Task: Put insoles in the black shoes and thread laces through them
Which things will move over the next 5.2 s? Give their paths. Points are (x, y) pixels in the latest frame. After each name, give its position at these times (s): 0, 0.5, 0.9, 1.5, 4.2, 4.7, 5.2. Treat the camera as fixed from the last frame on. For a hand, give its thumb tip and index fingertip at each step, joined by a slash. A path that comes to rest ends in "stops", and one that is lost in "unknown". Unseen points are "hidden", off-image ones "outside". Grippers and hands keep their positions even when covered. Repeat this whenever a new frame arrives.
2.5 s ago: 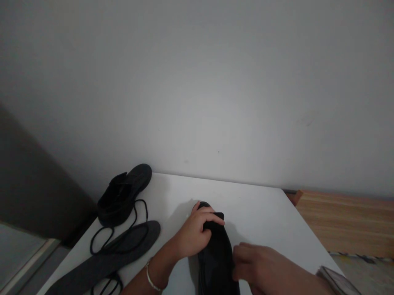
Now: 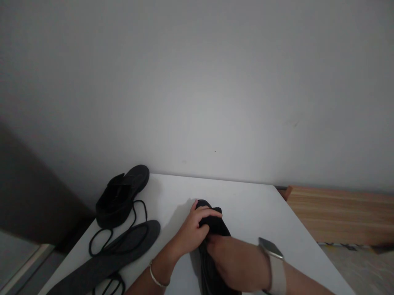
black leather shoe: (214, 234) (216, 253) (212, 245) (208, 239) (207, 233) stops
black shoelace: (127, 229) (127, 229) (127, 229) (127, 229) (225, 239) (223, 211) (222, 190)
left hand: (204, 229)/(224, 217) (205, 253)/(219, 231) (205, 247)/(217, 226) (202, 227)/(203, 211) unknown
right hand: (216, 258)/(203, 260) (230, 242)/(220, 228) (227, 238)/(220, 225) (217, 237)/(215, 210) (327, 214)/(335, 214) unknown

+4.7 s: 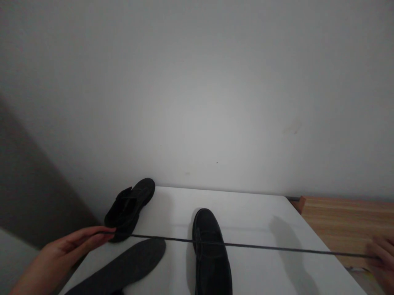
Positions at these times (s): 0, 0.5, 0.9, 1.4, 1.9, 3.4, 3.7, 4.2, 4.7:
black leather shoe: (211, 254) (211, 254) (211, 254) (209, 244) (210, 244) (207, 233) (205, 235) stops
black shoelace: (225, 226) (223, 203) (204, 206) (193, 212) (206, 204) (231, 227) stops

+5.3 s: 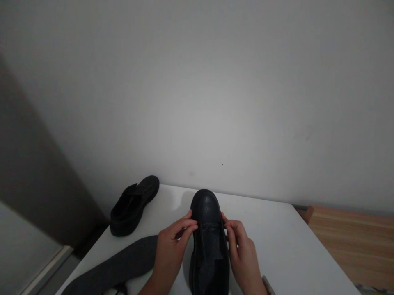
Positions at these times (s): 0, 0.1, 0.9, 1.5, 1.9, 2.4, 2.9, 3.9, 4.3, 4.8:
black leather shoe: (209, 243) (207, 245) (203, 252) (205, 249) (204, 250) (206, 253) stops
black shoelace: (226, 234) (225, 234) (217, 214) (213, 211) (213, 210) (214, 211) (211, 210) (217, 214) (218, 217) (192, 215)
left hand: (194, 226)/(198, 225) (193, 226)/(198, 222) (193, 235)/(198, 220) (188, 239)/(198, 228) (193, 236)/(197, 234) (194, 228)/(196, 229) (196, 223)/(199, 224) (195, 216)/(193, 218) (193, 210)/(193, 210) (200, 192)/(201, 192)
right hand: (228, 227)/(222, 229) (227, 228)/(221, 230) (212, 243)/(215, 238) (226, 247)/(218, 222) (227, 249)/(215, 233) (225, 247)/(214, 237) (224, 227)/(220, 228) (204, 282)/(196, 281) (199, 289)/(191, 284) outside/(185, 294)

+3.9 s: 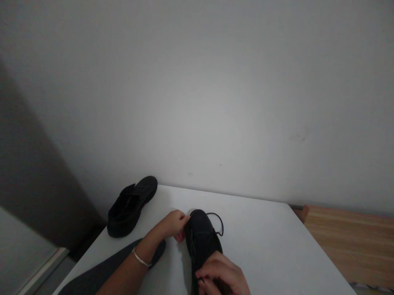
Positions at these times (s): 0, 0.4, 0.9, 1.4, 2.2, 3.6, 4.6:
black leather shoe: (204, 244) (204, 244) (204, 244) (204, 244) (204, 244) (206, 273) (206, 263)
black shoelace: (215, 214) (215, 217) (190, 215) (206, 199) (234, 229) (224, 252) (230, 243)
left hand: (193, 216)/(191, 219) (191, 211)/(191, 210) (198, 193)/(199, 192) (202, 202)/(204, 192) (207, 214)/(207, 209) (211, 240)/(209, 214) (197, 228)/(195, 231)
right hand: (201, 281)/(194, 279) (197, 287)/(189, 283) outside/(182, 293) (199, 280)/(188, 282) (261, 231)/(250, 230) (246, 239)/(229, 256) (252, 262)/(242, 281)

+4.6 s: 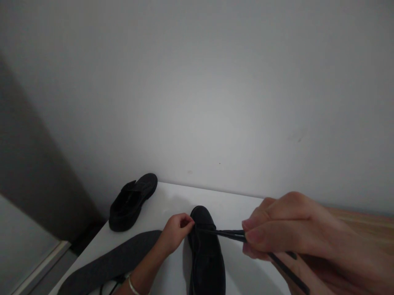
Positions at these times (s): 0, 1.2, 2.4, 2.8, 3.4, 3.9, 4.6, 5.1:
black shoelace: (229, 234) hidden hidden hidden hidden (237, 218) (215, 216) (205, 222)
left hand: (197, 223)/(195, 226) (205, 244)/(200, 222) unknown

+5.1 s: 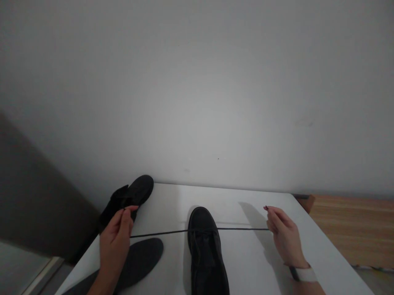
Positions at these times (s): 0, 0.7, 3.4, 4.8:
black leather shoe: (207, 252) (209, 253) (205, 261) (199, 256)
black shoelace: (203, 229) (216, 218) (227, 265) (173, 234)
left hand: (130, 210)/(136, 209) (203, 247)/(199, 249) (174, 248)/(181, 240) (177, 242)/(176, 242)
right hand: (269, 211)/(265, 209) (230, 232)/(228, 236) (269, 265)/(257, 258) (198, 250)/(195, 249)

